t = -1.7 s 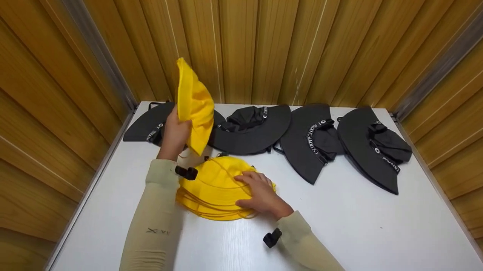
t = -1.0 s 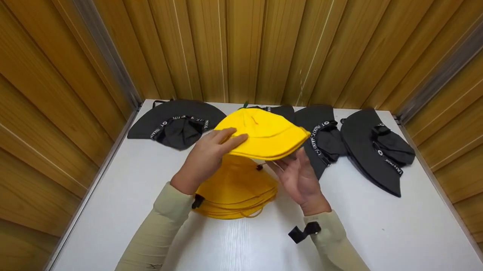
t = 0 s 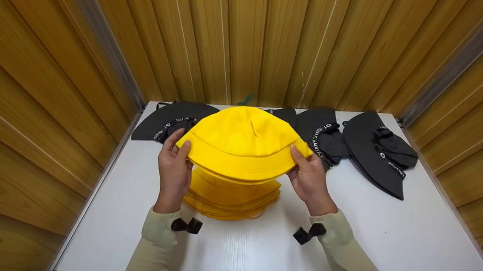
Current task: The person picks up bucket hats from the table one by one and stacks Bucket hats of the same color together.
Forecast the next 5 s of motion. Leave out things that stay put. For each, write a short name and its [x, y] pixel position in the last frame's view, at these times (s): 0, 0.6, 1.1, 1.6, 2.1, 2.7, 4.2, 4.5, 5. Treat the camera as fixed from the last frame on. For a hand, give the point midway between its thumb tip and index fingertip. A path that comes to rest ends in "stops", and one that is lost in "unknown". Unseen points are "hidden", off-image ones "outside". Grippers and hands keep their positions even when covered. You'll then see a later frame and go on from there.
yellow bucket hat: [245, 144] [231, 164] [229, 174] [230, 174] [229, 175] [221, 173] stops
stack of yellow bucket hats: [231, 198] [231, 198] [231, 198] [231, 198] [227, 210] [223, 208] stops
left hand: [187, 137] [187, 159] [190, 171] [217, 171] [243, 187] [238, 180] unknown
right hand: [295, 144] [277, 165] [276, 175] [276, 168] [251, 189] [244, 188] [398, 176] [395, 179] [403, 165]

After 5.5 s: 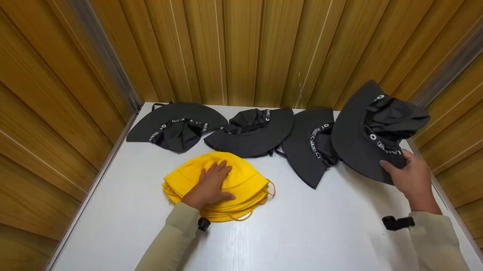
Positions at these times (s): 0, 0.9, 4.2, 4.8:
dark gray lettered bucket hat: [374, 132] [338, 130] [334, 189] [335, 200]
left hand: [238, 184] [275, 153] [285, 166] [294, 185]
right hand: [389, 160] [365, 161] unknown

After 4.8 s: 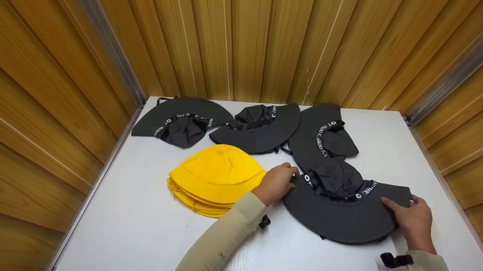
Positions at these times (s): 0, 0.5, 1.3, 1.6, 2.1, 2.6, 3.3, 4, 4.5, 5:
dark gray lettered bucket hat: [320, 137] [320, 137] [320, 137] [320, 137] [319, 138] [326, 135] [365, 87] [352, 96] [325, 125] [318, 123]
left hand: [300, 184] [298, 182] [339, 221] [339, 222] unknown
right hand: [403, 197] [397, 201] [363, 151] [353, 144] [345, 148] [352, 130] [382, 106] [380, 116] [363, 132] [368, 136]

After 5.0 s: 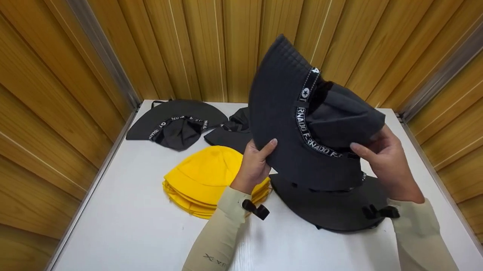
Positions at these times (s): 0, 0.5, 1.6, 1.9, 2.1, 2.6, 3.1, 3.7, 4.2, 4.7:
dark gray lettered bucket hat: [308, 122] [295, 119] [318, 146] [322, 148] [328, 156] [338, 183] [336, 190] [333, 190] [329, 186] [329, 186]
left hand: [279, 137] [268, 134] [255, 124] [261, 131] [270, 141] [290, 164] [289, 171] [287, 171] [263, 150] [225, 130]
right hand: [359, 134] [374, 143] [379, 145] [385, 146] [391, 153] [399, 171] [395, 183] [361, 179] [315, 200] [314, 197]

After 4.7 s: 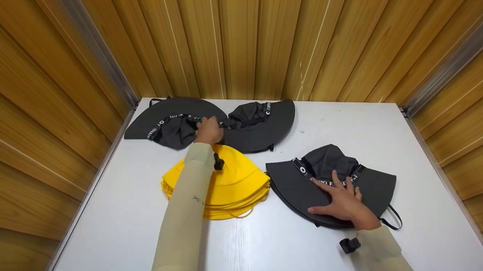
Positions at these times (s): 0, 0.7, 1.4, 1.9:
dark gray lettered bucket hat: [251, 126] [254, 124] [259, 116] [263, 109]
left hand: [224, 128] [222, 133] [233, 112] [230, 108]

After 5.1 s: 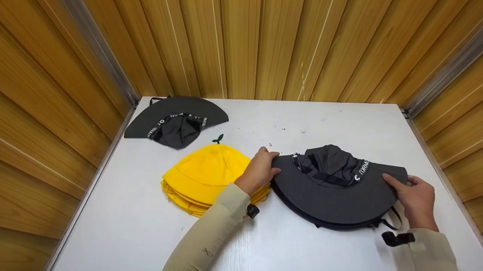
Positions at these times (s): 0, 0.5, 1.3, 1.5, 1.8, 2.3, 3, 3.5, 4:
left hand: [283, 165] [283, 169] [278, 163] [269, 155] [242, 137] unknown
right hand: [396, 178] [393, 182] [318, 194] [317, 189] unknown

